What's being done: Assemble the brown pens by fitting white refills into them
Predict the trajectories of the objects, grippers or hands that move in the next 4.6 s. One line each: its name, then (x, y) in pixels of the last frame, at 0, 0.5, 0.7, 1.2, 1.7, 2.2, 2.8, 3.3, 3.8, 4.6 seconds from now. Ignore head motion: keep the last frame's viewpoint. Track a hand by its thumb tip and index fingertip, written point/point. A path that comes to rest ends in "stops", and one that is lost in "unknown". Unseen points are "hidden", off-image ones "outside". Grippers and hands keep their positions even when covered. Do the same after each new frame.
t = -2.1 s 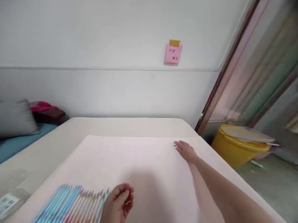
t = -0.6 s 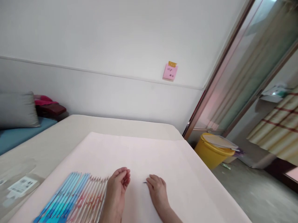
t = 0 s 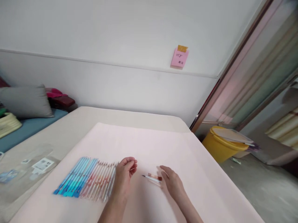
white pen refill: (151, 178) (153, 179) (152, 179) (151, 178) (151, 178) (150, 187) (146, 200) (146, 181) (148, 180) (143, 169)
pale peach pen front barrel: (153, 183) (153, 183) (153, 183) (153, 183) (148, 183) (135, 167) (131, 165) (135, 166) (141, 169) (135, 163)
left hand: (135, 161)/(134, 160) (143, 165)/(142, 164) (143, 164)/(143, 165) (151, 188)/(149, 185) (150, 181)/(149, 179) (135, 165)/(135, 164) (132, 163)/(131, 162) (136, 163)/(135, 162) (144, 166)/(143, 165) (135, 162)/(134, 161)
right hand: (164, 172)/(160, 168) (164, 182)/(161, 182) (163, 182)/(160, 184) (163, 184)/(157, 181) (157, 181)/(155, 186) (162, 184)/(155, 181) (158, 200)/(155, 202) (156, 187)/(154, 192) (155, 184)/(154, 189) (160, 177)/(158, 179)

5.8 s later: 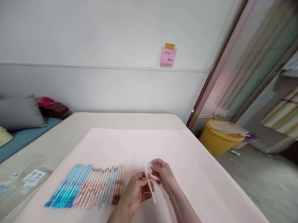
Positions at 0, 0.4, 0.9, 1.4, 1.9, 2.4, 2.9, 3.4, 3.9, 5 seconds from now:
white pen refill: (153, 196) (143, 179) (140, 178) (138, 179) (139, 179) (138, 179) (136, 176) (138, 175) (140, 174) (136, 172)
pale peach pen front barrel: (148, 179) (137, 171) (134, 170) (133, 170) (134, 170) (133, 169) (131, 168) (132, 167) (134, 166) (128, 166)
brown pen rear barrel: (155, 178) hidden hidden hidden hidden hidden hidden hidden hidden (149, 174)
left hand: (149, 175)/(150, 176) (137, 168)/(137, 167) (133, 167)/(133, 167) (134, 168)/(134, 167) (133, 167)/(134, 167) (133, 167)/(133, 166) (131, 165)/(131, 165) (133, 165)/(132, 165) (135, 165)/(137, 167) (129, 164)/(128, 163)
right hand: (153, 166)/(153, 164) (151, 170)/(151, 169) (146, 179)/(145, 181) (152, 173)/(149, 174) (149, 172)/(145, 173) (149, 173)/(146, 175) (144, 171)/(143, 177) (140, 178)/(141, 182) (143, 176)/(142, 173) (152, 174)/(152, 176)

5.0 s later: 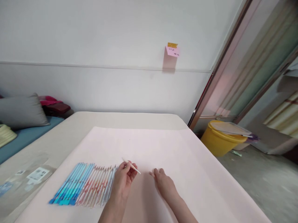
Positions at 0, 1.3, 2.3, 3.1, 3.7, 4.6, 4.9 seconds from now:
brown pen rear barrel: (152, 173) (145, 176) (141, 178) stops
left hand: (131, 163)/(130, 162) (137, 164)/(140, 165) (138, 164)/(139, 170) (136, 163)/(137, 164) (136, 163)/(136, 160) stops
right hand: (154, 174)/(154, 176) (148, 177)/(148, 183) (141, 179)/(139, 187) (141, 179)/(145, 191) (141, 179)/(139, 185) (143, 176)/(139, 184) (143, 176)/(140, 183)

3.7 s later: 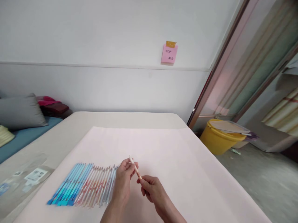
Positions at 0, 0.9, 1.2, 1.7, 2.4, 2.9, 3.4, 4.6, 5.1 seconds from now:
pale peach pen front barrel: (133, 162) (133, 164) (133, 164) (134, 163) (133, 162) (129, 163) (127, 162) (130, 162) (130, 175)
brown pen rear barrel: (139, 175) (139, 176) (139, 177) (140, 176) (139, 176) (138, 179) (137, 176) (138, 177) (135, 196)
left hand: (134, 163)/(135, 160) (136, 164)/(134, 160) (135, 164)/(133, 160) (136, 164)/(134, 160) (135, 164)/(136, 160) (131, 162)/(131, 157) (129, 160)/(129, 157) (132, 162)/(133, 158) (109, 157)/(107, 155)
right hand: (140, 179)/(138, 184) (142, 176)/(138, 183) (142, 176)/(138, 183) (142, 176)/(138, 184) (142, 176)/(138, 184) (147, 172)/(141, 180) (143, 183)/(142, 179) (143, 184)/(142, 182) (136, 195)/(134, 187)

